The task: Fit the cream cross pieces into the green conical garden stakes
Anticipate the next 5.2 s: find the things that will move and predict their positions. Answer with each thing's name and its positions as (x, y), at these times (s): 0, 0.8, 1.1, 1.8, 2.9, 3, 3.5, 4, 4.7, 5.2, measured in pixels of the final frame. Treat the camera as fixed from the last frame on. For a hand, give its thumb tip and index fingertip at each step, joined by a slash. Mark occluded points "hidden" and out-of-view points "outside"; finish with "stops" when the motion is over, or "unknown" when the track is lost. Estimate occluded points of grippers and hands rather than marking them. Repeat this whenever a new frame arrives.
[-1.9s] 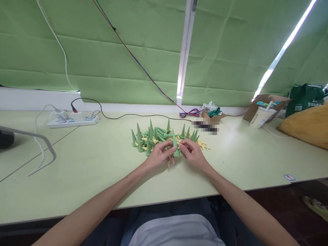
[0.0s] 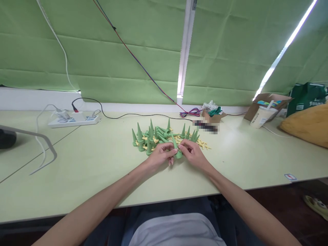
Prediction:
green conical garden stake: (176, 148) (176, 147) (176, 148) (174, 149) (174, 147) (173, 145) (172, 147) (169, 147) (167, 147) (166, 146)
left hand: (180, 150)/(176, 154) (179, 149)/(173, 155) (180, 150)/(176, 157) (177, 142)/(176, 154) (177, 144)/(176, 153) (177, 145)/(177, 149) (176, 151)/(171, 154) (171, 151)/(171, 151) (168, 149)/(169, 150) (167, 149)/(168, 150)
right hand: (180, 145)/(182, 152) (179, 144)/(183, 151) (180, 146)/(182, 152) (172, 155)/(180, 155) (171, 156)/(178, 156) (172, 155)/(178, 155) (180, 145)/(179, 148) (178, 153)/(175, 153) (177, 155)/(169, 153) (176, 155)/(170, 155)

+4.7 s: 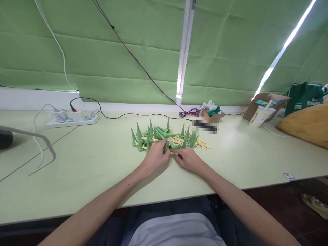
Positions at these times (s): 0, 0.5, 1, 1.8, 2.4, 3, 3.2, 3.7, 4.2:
cream cross piece: (171, 153) (171, 153) (172, 154) (172, 154) (173, 154) (173, 150) (174, 150) (176, 147) (177, 146)
left hand: (167, 149)/(168, 150) (166, 149)/(168, 150) (166, 148)/(167, 150) (165, 145)/(164, 147) (169, 147)/(170, 145) (170, 146)/(171, 138) (170, 145)/(171, 136) (174, 148)/(177, 146) (175, 147)/(177, 151)
right hand: (176, 155)/(169, 153) (175, 155)/(169, 155) (174, 155)/(173, 154) (170, 160)/(167, 157) (175, 156)/(175, 157) (176, 151)/(176, 153) (175, 151)/(176, 153) (178, 146)/(177, 147) (180, 144)/(178, 144)

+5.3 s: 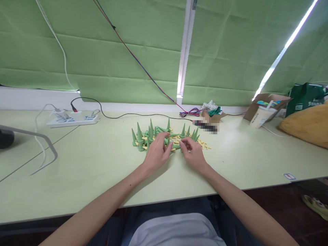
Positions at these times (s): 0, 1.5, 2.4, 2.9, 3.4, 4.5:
cream cross piece: (179, 142) (176, 145) (174, 146) stops
left hand: (172, 143)/(171, 136) (172, 143)/(171, 146) (173, 145)/(172, 147) (173, 146)/(173, 148) (172, 144)/(171, 146) (172, 145)/(171, 146)
right hand: (180, 143)/(181, 145) (178, 147)/(177, 149) (176, 147)/(176, 151) (176, 146)/(179, 155) (176, 149)/(174, 150) (176, 145)/(179, 156)

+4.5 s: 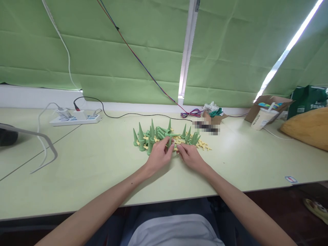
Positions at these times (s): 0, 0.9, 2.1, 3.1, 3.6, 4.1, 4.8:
right hand: (178, 145)/(180, 156) (176, 150)/(177, 152) (176, 149)/(180, 157) (176, 150)/(180, 156) stops

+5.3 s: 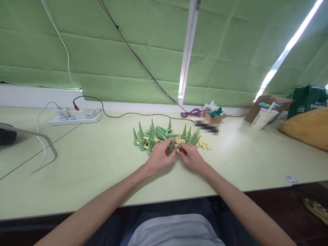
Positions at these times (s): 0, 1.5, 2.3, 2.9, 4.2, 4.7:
green conical garden stake: (172, 146) (174, 148) (174, 148) (174, 145) (177, 145) (174, 123)
cream cross piece: (177, 150) (177, 150) (177, 150) (177, 151) hidden (172, 128)
left hand: (176, 150)/(176, 148) (174, 151)/(179, 151) (174, 149)/(178, 151) (176, 146)/(177, 148) (178, 149)/(178, 142) (185, 163)/(175, 171)
right hand: (177, 151)/(179, 154) (176, 151)/(182, 156) (177, 151)/(181, 157) (176, 152)/(181, 159) (179, 148)/(180, 150) (173, 120)/(175, 124)

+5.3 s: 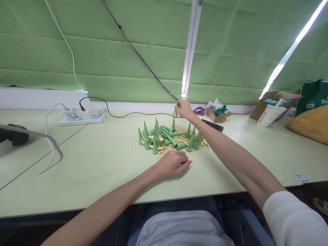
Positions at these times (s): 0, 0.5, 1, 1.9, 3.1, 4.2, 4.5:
green conical garden stake: (175, 111) (174, 118) (173, 117) stops
cream cross piece: (174, 115) (173, 122) (173, 122) hidden (173, 122) stops
green conical garden stake: hidden hidden hidden (170, 131) (179, 134) (169, 133) (168, 131)
left hand: (190, 161)/(181, 169) (189, 162)/(181, 170) (189, 162)/(180, 170) (190, 162)/(181, 170) (177, 140)/(175, 149) (174, 136)/(170, 137) (174, 135)/(169, 137)
right hand: (176, 107)/(177, 109) (174, 114)/(176, 117) (174, 116)/(176, 114) (173, 128)/(172, 129) (181, 141)/(181, 143) (178, 147)/(175, 148) (177, 150)/(174, 149)

